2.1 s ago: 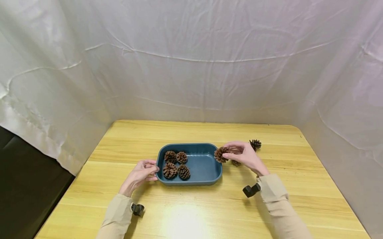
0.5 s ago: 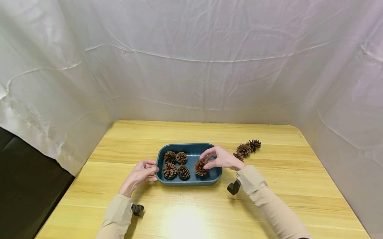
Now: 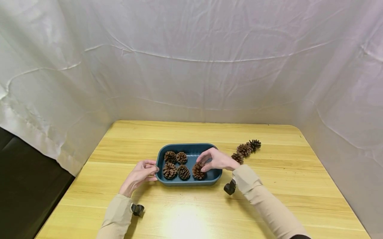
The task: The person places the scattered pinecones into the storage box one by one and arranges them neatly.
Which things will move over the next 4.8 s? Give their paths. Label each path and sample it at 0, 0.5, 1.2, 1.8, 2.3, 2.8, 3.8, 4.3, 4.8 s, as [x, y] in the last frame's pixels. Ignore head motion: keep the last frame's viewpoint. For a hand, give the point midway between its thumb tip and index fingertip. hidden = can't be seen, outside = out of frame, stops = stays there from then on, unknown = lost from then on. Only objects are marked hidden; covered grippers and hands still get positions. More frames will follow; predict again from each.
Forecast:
right hand: [200, 167] [198, 169] [197, 168] [198, 167] [198, 167] [201, 161] [241, 156] stops

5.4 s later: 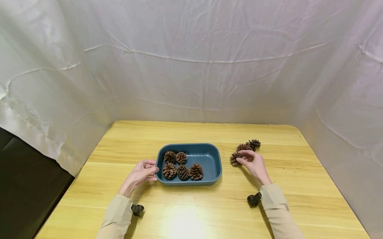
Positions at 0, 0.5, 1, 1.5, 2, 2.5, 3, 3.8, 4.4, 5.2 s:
small brown pinecone: [236, 159] [236, 159] [234, 157] [231, 153] [226, 150] [218, 150] [209, 150] [199, 152] [197, 155] [195, 158]
right hand: [239, 156] [239, 157] [238, 156] [236, 152] [232, 148] [224, 148] [214, 149] [204, 150] [202, 152] [199, 155]

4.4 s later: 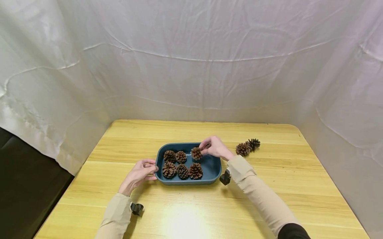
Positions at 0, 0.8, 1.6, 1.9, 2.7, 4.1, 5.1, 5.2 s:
right hand: [202, 151] [198, 154] [198, 156] [198, 155] [198, 154] [209, 146] [244, 140] [244, 140]

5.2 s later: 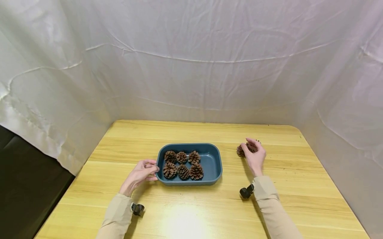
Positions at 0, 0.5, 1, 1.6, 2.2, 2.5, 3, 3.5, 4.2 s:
round brown pinecone: [242, 151] [244, 150] [242, 151] [242, 151] [242, 152] [241, 151] [237, 149] [233, 146] [221, 148]
right hand: [245, 141] [243, 144] [244, 146] [245, 147] [245, 148] [244, 148] [240, 146] [236, 144] [225, 145]

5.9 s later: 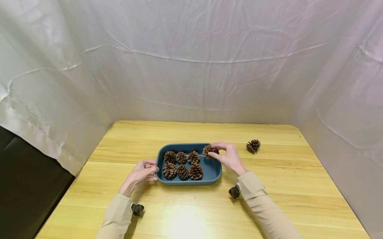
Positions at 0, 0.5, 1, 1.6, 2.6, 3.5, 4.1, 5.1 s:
round brown pinecone: [209, 152] [208, 153] [208, 165] [208, 165] [207, 163] [207, 159] stops
right hand: [210, 150] [210, 151] [210, 150] [211, 150] [207, 159] [209, 152] [239, 138] [253, 138]

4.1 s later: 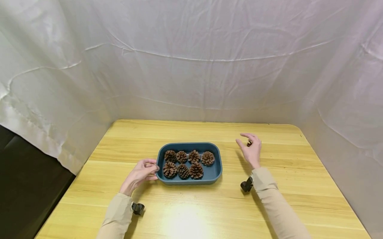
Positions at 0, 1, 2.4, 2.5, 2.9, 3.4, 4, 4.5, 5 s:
dark brown pinecone: [250, 144] [255, 143] [242, 144] [240, 144] [234, 145] [228, 148] [220, 152] [216, 159] [213, 164]
right hand: [240, 137] [254, 138] [246, 137] [244, 137] [237, 139] [230, 142] [223, 148] [216, 156] [214, 160]

